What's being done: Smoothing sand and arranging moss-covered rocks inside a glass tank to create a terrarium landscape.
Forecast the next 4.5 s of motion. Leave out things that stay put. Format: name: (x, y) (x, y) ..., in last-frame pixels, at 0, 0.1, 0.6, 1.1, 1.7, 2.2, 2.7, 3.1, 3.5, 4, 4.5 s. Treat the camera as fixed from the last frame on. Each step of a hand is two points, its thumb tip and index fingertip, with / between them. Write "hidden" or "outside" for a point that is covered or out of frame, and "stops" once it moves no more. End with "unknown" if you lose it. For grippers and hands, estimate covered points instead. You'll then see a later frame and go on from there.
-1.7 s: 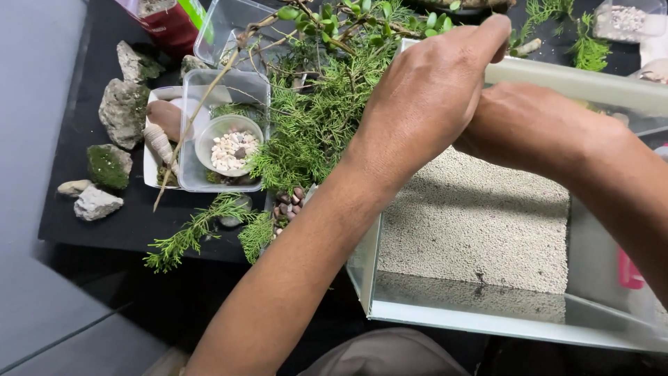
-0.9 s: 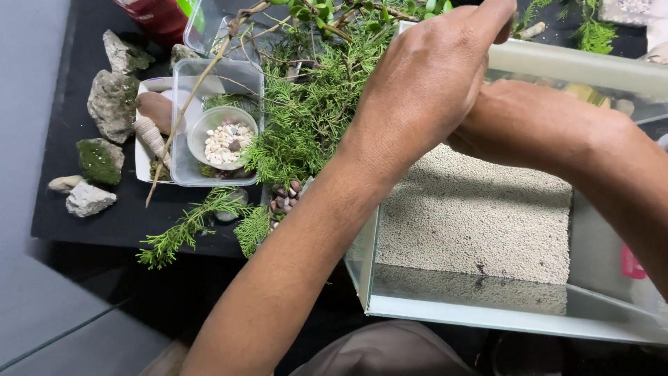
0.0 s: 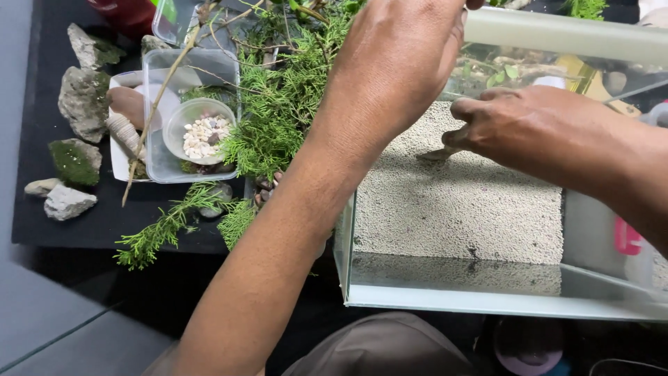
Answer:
putty knife with wooden handle: (447, 153) (454, 154) (497, 164) (513, 191) (512, 214) (519, 234) (559, 252) (588, 235) (499, 138) hidden hidden
left hand: (458, 19)/outside (458, 21)/outside (464, 15)/(454, 7) (466, 23)/(481, 9) (476, 27)/(493, 2) (479, 37)/(489, 9) (476, 38)/(485, 17) (458, 53)/(457, 50) (468, 47)/(470, 46) (485, 26)/(472, 10) (474, 35)/(467, 13)
right hand: (481, 128)/(448, 136) (498, 142)/(461, 149) (559, 168)/(507, 146) (543, 206)/(540, 202) (559, 226)/(551, 233) (568, 244)/(551, 242) (600, 261)/(584, 258) (635, 247)/(600, 227) (557, 150)/(535, 137) (460, 113)/(479, 113) (458, 111)/(460, 106)

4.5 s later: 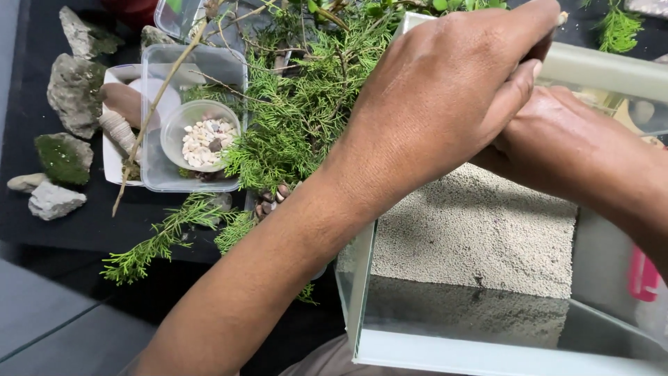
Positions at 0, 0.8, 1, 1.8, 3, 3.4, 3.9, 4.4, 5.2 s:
left hand: (527, 76)/(525, 51) (525, 77)/(542, 37) (526, 77)/(544, 38) (519, 72)/(539, 38) (524, 74)/(536, 41) (522, 73)/(527, 45) (524, 70)/(528, 52) (521, 71)/(525, 54) (522, 69)/(522, 50)
right hand: (484, 139)/(485, 134) (490, 140)/(508, 129) (492, 137)/(514, 123) (485, 132)/(491, 122) (487, 134)/(511, 125) (482, 136)/(507, 124) (479, 141)/(499, 130) (474, 141)/(503, 139) (475, 152)/(480, 140)

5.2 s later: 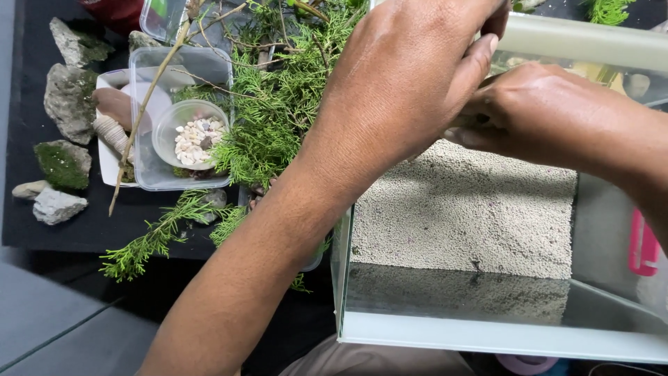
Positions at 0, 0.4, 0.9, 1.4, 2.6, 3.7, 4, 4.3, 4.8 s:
putty knife with wooden handle: hidden (432, 144) (436, 144) (444, 146) (465, 152) (491, 155) (499, 158) (510, 161) (524, 172)
left hand: (488, 45)/(486, 27) (486, 45)/(483, 29) (487, 44)/(483, 31) (487, 45)/(483, 38) (488, 44)/(486, 41) (489, 47)/(487, 41) (490, 48)/(490, 40) (494, 44)/(492, 35) (495, 44)/(495, 38)
right hand: (460, 136)/(466, 124) (465, 139)/(469, 130) (474, 144)/(461, 139) (466, 153)/(443, 150) (489, 152)/(479, 155) (505, 162)/(479, 161) (515, 164)/(493, 158) (531, 166)/(503, 160) (555, 177)/(525, 163)

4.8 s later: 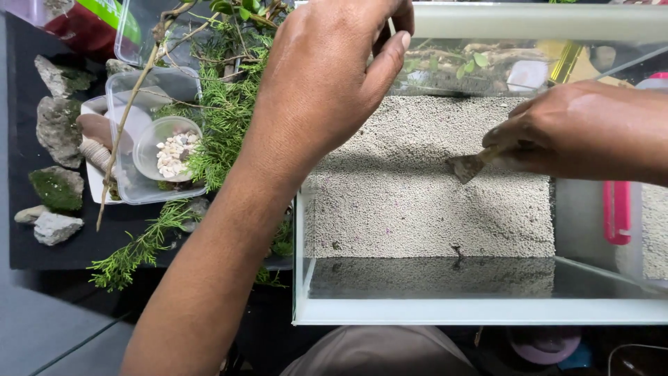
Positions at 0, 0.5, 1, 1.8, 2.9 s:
putty knife with wooden handle: (484, 158) (489, 176) (499, 204) (499, 226) hidden
left hand: (401, 40)/(399, 35) (399, 44)/(395, 40) (396, 47)/(398, 41) (397, 49)/(396, 42) (398, 154)/(398, 162)
right hand: (513, 159)/(485, 148) (504, 182)/(500, 176) (511, 205)/(555, 210) (505, 232)/(546, 241) unknown

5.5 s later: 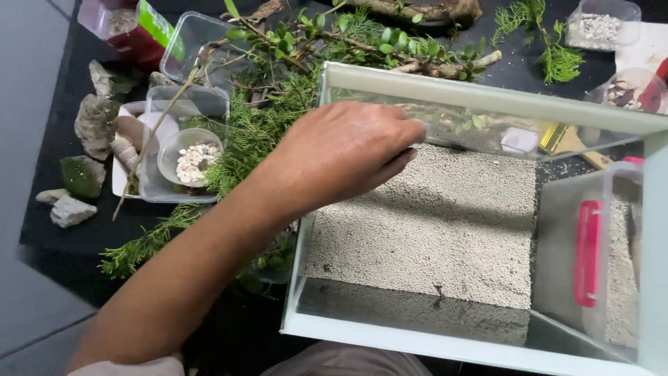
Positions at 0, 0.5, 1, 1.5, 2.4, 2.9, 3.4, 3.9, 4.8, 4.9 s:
left hand: (409, 145)/(394, 155) (406, 125)/(413, 127) (402, 116)/(416, 80) (403, 113)/(409, 80) (421, 122)/(421, 90) (418, 129)/(407, 107) (388, 133)/(381, 145) (422, 220)/(449, 178) (452, 302)/(492, 295) (449, 304)/(487, 302)

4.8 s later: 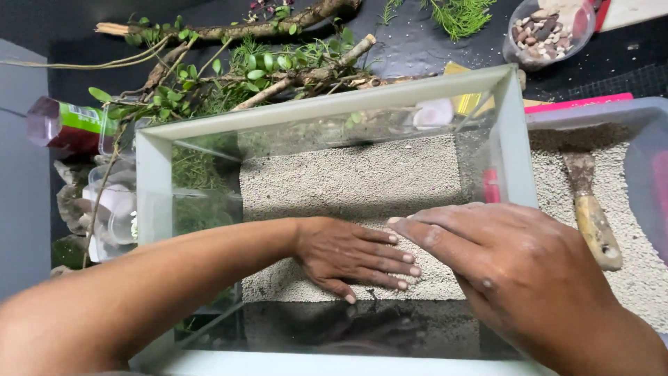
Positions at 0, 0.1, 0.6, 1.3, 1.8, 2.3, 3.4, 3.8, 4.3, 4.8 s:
left hand: (354, 301)/(406, 285) (354, 303)/(404, 293) (345, 228)/(382, 179) (420, 297)/(458, 248) (350, 231)/(386, 186) (337, 210)/(318, 161) (365, 213)/(376, 165) (363, 244)/(388, 181) (359, 237)/(383, 172) (399, 272)/(430, 222)

